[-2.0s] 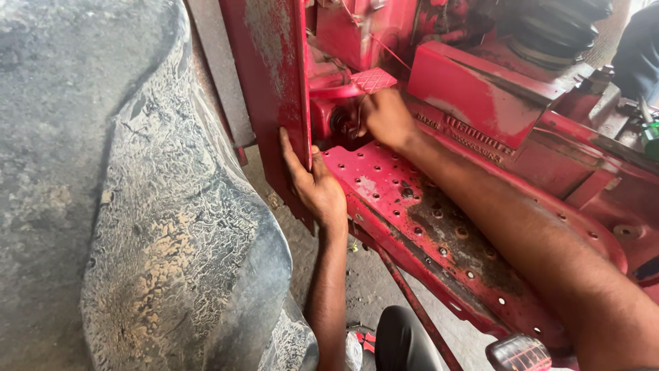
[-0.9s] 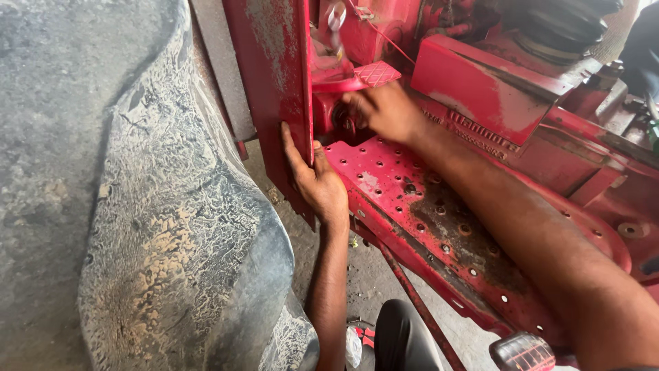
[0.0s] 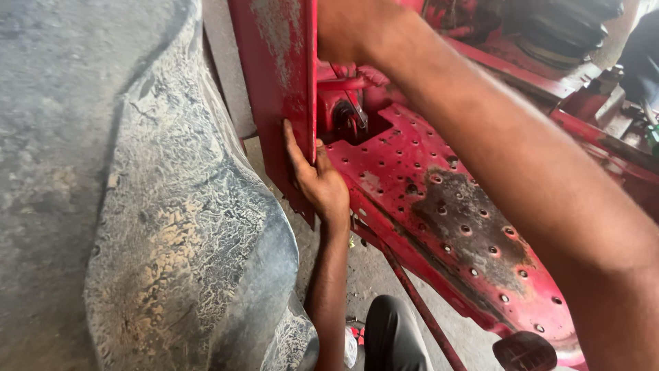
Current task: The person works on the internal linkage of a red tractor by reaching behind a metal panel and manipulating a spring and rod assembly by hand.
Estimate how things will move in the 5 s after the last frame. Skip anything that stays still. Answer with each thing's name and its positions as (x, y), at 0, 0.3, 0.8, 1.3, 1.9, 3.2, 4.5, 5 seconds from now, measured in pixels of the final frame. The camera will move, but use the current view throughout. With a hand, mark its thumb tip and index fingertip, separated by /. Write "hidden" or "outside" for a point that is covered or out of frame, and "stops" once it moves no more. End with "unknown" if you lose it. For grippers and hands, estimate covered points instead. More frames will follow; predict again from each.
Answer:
silver double-ended ring spanner: (345, 82) (372, 55) (402, 62) (394, 56) (390, 52) (355, 58) (344, 75) (344, 63)
right hand: (314, 35)/(309, 23) outside (416, 0)/outside outside outside/(404, 7) (349, 19)/(345, 7) (338, 38)/(314, 22) (337, 25)/(325, 10)

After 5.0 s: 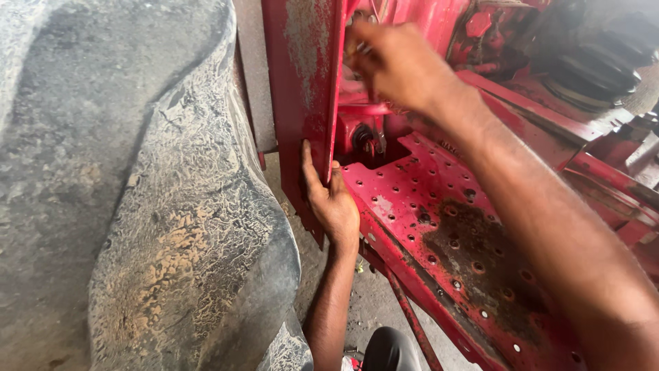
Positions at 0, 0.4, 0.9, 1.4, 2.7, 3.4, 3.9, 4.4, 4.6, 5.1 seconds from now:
silver double-ended ring spanner: (370, 95) (427, 93) (422, 91) (420, 93) (423, 89) (409, 83) (381, 95) (378, 87) (378, 86) (425, 82)
right hand: (367, 59)/(358, 45) (453, 50)/(457, 46) (437, 43)/(438, 45) (424, 60)/(471, 24) (414, 100)/(414, 97) (400, 89)/(395, 95) (383, 111)/(377, 116) (381, 108)/(373, 112) (382, 111)/(373, 114) (409, 96)/(400, 99)

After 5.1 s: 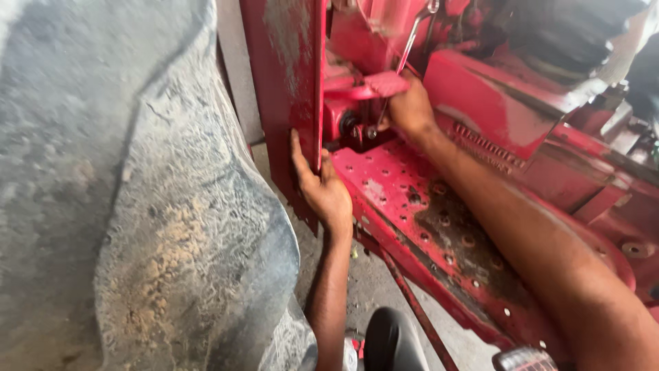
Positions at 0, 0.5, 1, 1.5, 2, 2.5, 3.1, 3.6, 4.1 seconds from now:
silver double-ended ring spanner: (401, 68) (390, 77) (380, 72) (403, 70) (389, 69) (345, 81) (375, 67) (370, 72) (391, 70)
right hand: (386, 83)/(377, 86) (387, 87)/(377, 93) (376, 95)/(370, 103) (388, 85)/(379, 90) (384, 91)/(379, 95) (347, 104)/(352, 107) (372, 90)/(368, 96) (371, 98)/(369, 101) (381, 96)/(371, 94)

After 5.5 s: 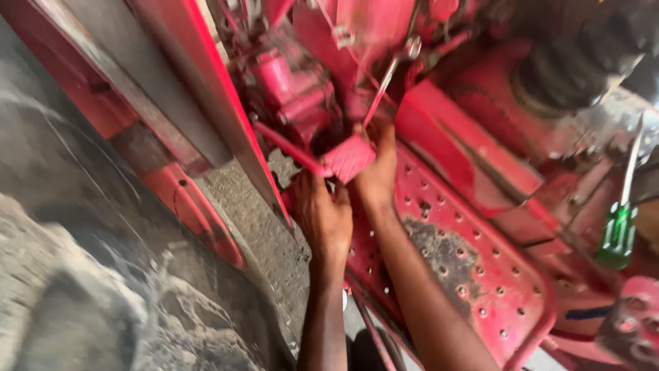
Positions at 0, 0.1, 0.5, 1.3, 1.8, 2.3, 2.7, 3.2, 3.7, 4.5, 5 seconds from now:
silver double-ended ring spanner: (376, 103) (380, 92) (394, 72) (394, 65) (366, 48) (402, 69) (365, 27) (395, 39) (407, 53) (399, 44) (355, 2)
left hand: (343, 181)/(327, 159) (343, 172)/(322, 143) (335, 163)/(330, 131) (349, 147)/(332, 127) (347, 156)/(338, 136) (348, 150)/(327, 134) (347, 165)/(322, 143) (350, 150)/(323, 138) (355, 147)/(327, 129) (346, 152)/(326, 125) (339, 168)/(322, 143)
right hand: (358, 128)/(368, 124) (370, 125)/(378, 121) (403, 139)/(403, 136) (392, 37)/(391, 32) (357, 28)/(348, 37) (424, 22)/(433, 19) (374, 8)/(376, 9) (423, 6)/outside outside/(424, 2) outside/(425, 1) outside

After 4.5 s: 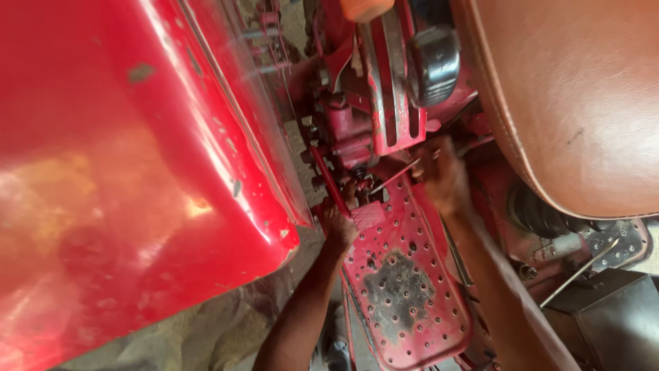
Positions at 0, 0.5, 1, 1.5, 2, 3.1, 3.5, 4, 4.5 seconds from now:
silver double-ended ring spanner: (398, 173) (365, 176) (403, 173) (376, 179) (394, 179) (403, 176) (380, 179) (410, 176) hidden
left hand: (358, 202)/(351, 179) (355, 199)/(349, 179) (348, 207)/(349, 181) (358, 201)/(347, 183) (354, 213)/(347, 183) (362, 203)/(351, 180) (360, 201)/(350, 187) (364, 205)/(353, 185) (329, 196)/(339, 188)
right hand: (422, 150)/(425, 151) (362, 171)/(368, 167) (432, 153)/(432, 154) (379, 169)/(386, 167) (413, 164)/(417, 163) (424, 162)/(426, 160) (374, 173)/(378, 172) (437, 152)/(442, 151) (342, 194)/(346, 185)

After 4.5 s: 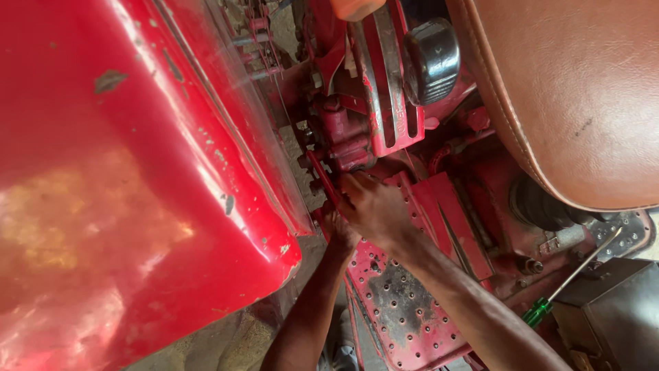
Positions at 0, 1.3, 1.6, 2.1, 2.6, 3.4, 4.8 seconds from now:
silver double-ended ring spanner: hidden (383, 187) (376, 185) (412, 171) hidden hidden (342, 209)
left hand: (330, 199)/(340, 189) (357, 205)/(349, 181) (361, 201)/(351, 189) (360, 202)/(349, 188) (358, 201)/(357, 192) (341, 194)/(343, 191) (351, 196)/(342, 192)
right hand: (342, 197)/(346, 187) (392, 178)/(394, 171) (376, 168)/(379, 165) (440, 146)/(445, 147) (346, 195)/(353, 194) (344, 189)/(355, 186) (325, 221)/(327, 205)

